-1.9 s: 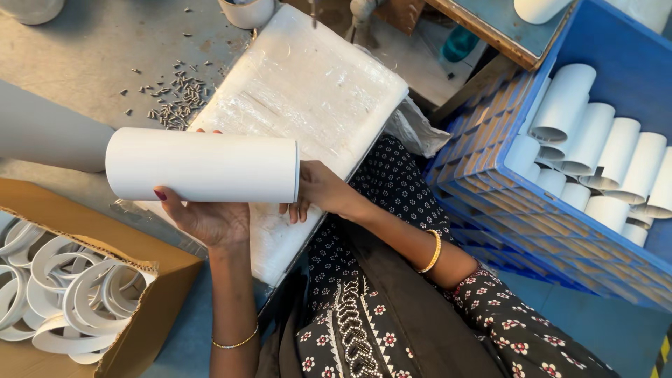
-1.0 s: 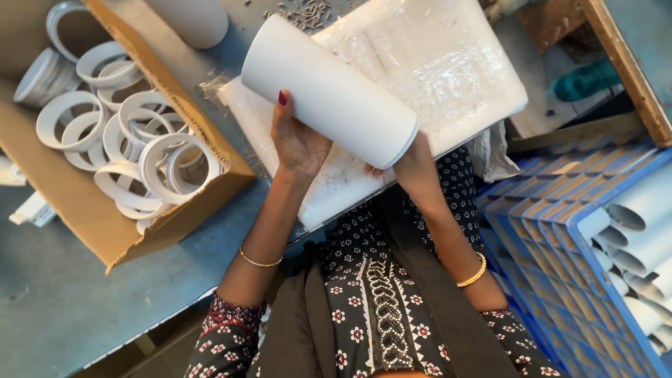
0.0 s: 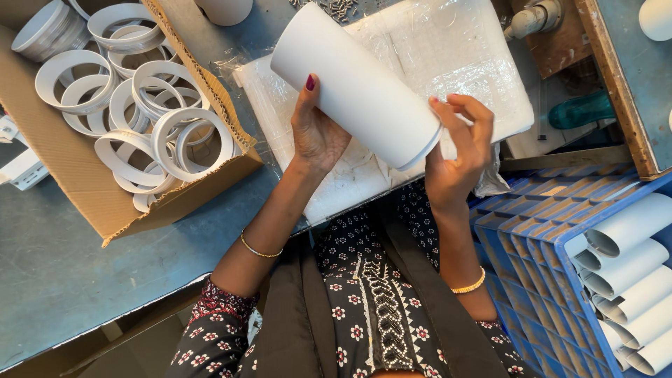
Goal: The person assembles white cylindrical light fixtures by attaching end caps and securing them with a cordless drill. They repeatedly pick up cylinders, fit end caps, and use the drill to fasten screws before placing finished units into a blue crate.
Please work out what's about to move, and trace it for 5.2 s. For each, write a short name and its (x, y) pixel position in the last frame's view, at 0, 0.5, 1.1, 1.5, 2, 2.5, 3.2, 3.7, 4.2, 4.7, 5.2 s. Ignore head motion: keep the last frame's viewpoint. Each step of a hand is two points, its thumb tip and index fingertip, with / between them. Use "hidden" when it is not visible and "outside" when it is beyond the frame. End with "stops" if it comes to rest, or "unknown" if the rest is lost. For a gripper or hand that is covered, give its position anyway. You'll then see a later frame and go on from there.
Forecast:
white cylindrical tube: (355, 86) (340, 84) (361, 86) (355, 77) (346, 95) (343, 108) (555, 224) (600, 252) (664, 287) outside (667, 260)
white threaded ring: (424, 150) (437, 137) (165, 138) (160, 154) stops
white cylindrical tube: (657, 19) (657, 19) (657, 19) (657, 19) (657, 19) (657, 19) (657, 19) (657, 19) (657, 19) (657, 19) (577, 53)
left hand: (311, 81)/(339, 62) (289, 85)/(322, 61) (322, 83)/(343, 66) (318, 79)/(341, 66) (314, 95)/(334, 72) (333, 121)/(364, 84) (580, 236)/(591, 192) (630, 268)/(614, 235) (599, 289)/(593, 278) (600, 287)/(588, 280) (612, 294)/(617, 294)
right hand: (420, 129)/(440, 102) (450, 129)/(454, 123) (196, 116)/(181, 72) (333, 205)/(302, 116) outside/(506, 344) outside outside (605, 308)/(649, 267) outside/(668, 310) outside unknown

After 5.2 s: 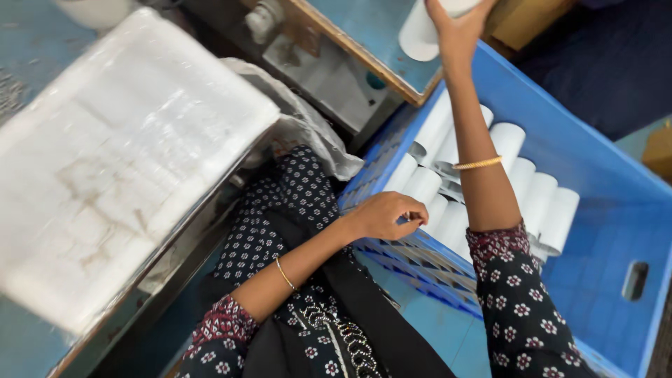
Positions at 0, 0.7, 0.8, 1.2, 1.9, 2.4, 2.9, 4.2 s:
white cylindrical tube: (336, 58) (139, 89) (79, 123) (76, 158) (48, 154) (44, 147) (30, 148) (38, 150)
white vented end cap with track adapter: hidden (110, 35) (45, 67) outside outside (18, 95) outside (8, 94)
left hand: (417, 221)/(421, 218) (182, 150)/(72, 69) (126, 177)/(18, 86) (99, 205)/(31, 106) (86, 205)/outside (89, 203)/outside (77, 203)/outside (79, 203)/outside

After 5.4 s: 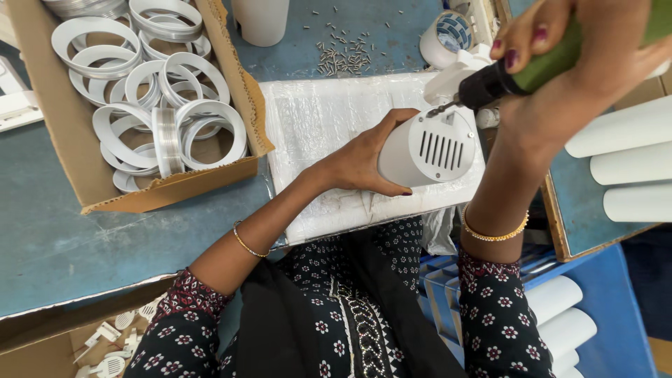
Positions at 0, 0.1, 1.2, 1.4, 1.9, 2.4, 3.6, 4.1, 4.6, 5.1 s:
white cylindrical tube: (414, 152) (413, 152) (412, 154) (412, 152) (413, 152) (412, 155) (400, 157) stops
white vented end cap with track adapter: (445, 126) (443, 126) (445, 127) (445, 126) (447, 122) (447, 124) (447, 124) (447, 119) (444, 117) (444, 111)
green electric screwdriver: (536, 63) (527, 59) (510, 72) (515, 68) (549, 147) (531, 161) (532, 163) (555, 165) (561, 157) (561, 121)
left hand: (406, 197)/(418, 117) (405, 196)/(418, 115) (405, 198)/(418, 116) (404, 197)/(418, 116) (405, 197)/(419, 116) (404, 199)/(419, 116) (401, 151)/(415, 103) (459, 46)/(476, 73) (458, 55)/(476, 51) (470, 99)/(478, 43)
right hand: (644, 42)/(601, 45) (627, 42)/(586, 47) (598, 49)/(554, 64) (602, 45)/(556, 62) (665, 133)/(602, 134) (610, 159)/(576, 158) (621, 167)/(573, 152) (619, 126)/(580, 118) (590, 112)/(596, 85) (650, 51)/(635, 51)

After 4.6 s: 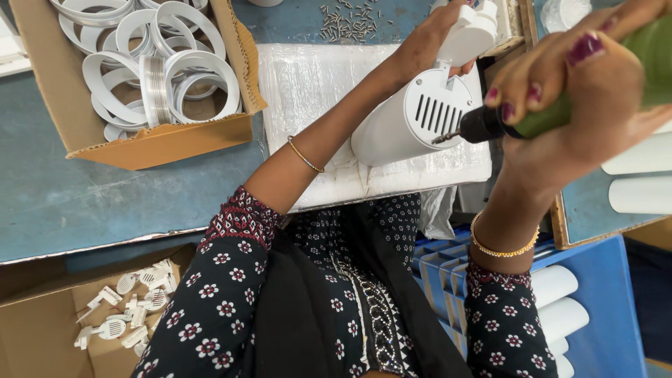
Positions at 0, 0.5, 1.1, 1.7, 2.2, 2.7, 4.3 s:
white cylindrical tube: (399, 126) (399, 126) (399, 126) (399, 126) (399, 126) (399, 126) (413, 122)
green electric screwdriver: (556, 103) (563, 69) (512, 6) (507, 6) (603, 43) (581, 48) (667, 26)
left hand: (465, 18)/(484, 15) (474, 66)/(486, 3) (476, 63)/(474, 9) (473, 40)/(474, 18) (469, 42)/(478, 21) (458, 16)/(470, 40) unknown
right hand: (593, 57)/(601, 27) outside outside outside outside outside/(633, 6) (438, 110)/(456, 103)

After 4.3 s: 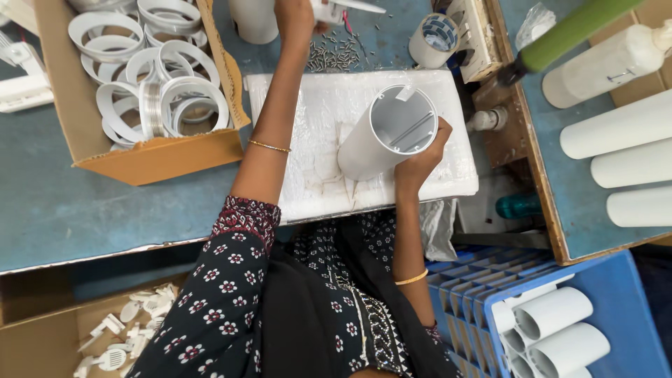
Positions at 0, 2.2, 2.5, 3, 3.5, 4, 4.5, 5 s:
white cylindrical tube: (385, 134) (389, 137) (389, 137) (376, 141) (388, 164) (369, 187) (381, 186) (381, 189)
right hand: (411, 124)/(428, 118) (416, 130)/(419, 129) (417, 138)/(417, 134) (349, 177)/(399, 133) (422, 192)/(442, 155) (397, 206)/(397, 192) (402, 215)/(396, 187) (404, 223)/(407, 187)

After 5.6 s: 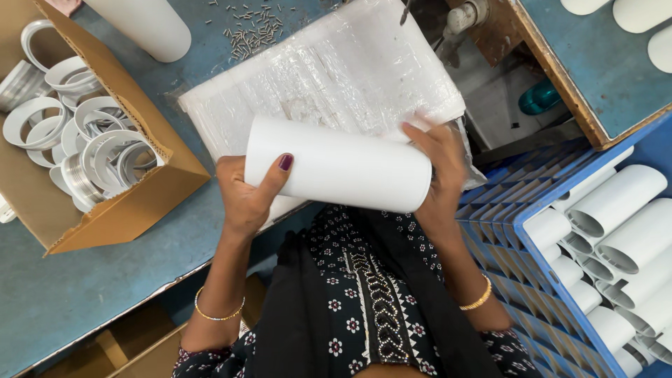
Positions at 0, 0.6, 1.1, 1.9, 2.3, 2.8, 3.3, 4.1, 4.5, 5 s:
white cylindrical tube: (338, 164) (334, 162) (321, 156) (322, 161) (318, 158) (285, 152) (296, 126) (306, 119) (277, 134) (418, 144)
white threaded ring: (428, 184) (429, 175) (413, 167) (411, 174) (408, 160) (391, 147) (371, 147) (80, 150) (92, 145) hidden
left hand: (282, 158)/(286, 169) (278, 155)/(284, 165) (273, 153)/(279, 163) (271, 155)/(278, 164) (272, 153)/(282, 160) (233, 145)/(243, 153) (246, 123)/(241, 128) (263, 118)/(259, 114) (249, 134)/(253, 134) (360, 154)/(366, 153)
right hand: (387, 167)/(404, 130) (398, 170)/(449, 130) (386, 166)/(406, 134) (395, 160)/(412, 136) (415, 150)/(406, 141) (408, 151)/(402, 137) (394, 150)/(387, 126) (136, 158)/(105, 112) (293, 130)/(295, 92) (384, 176)/(393, 148)

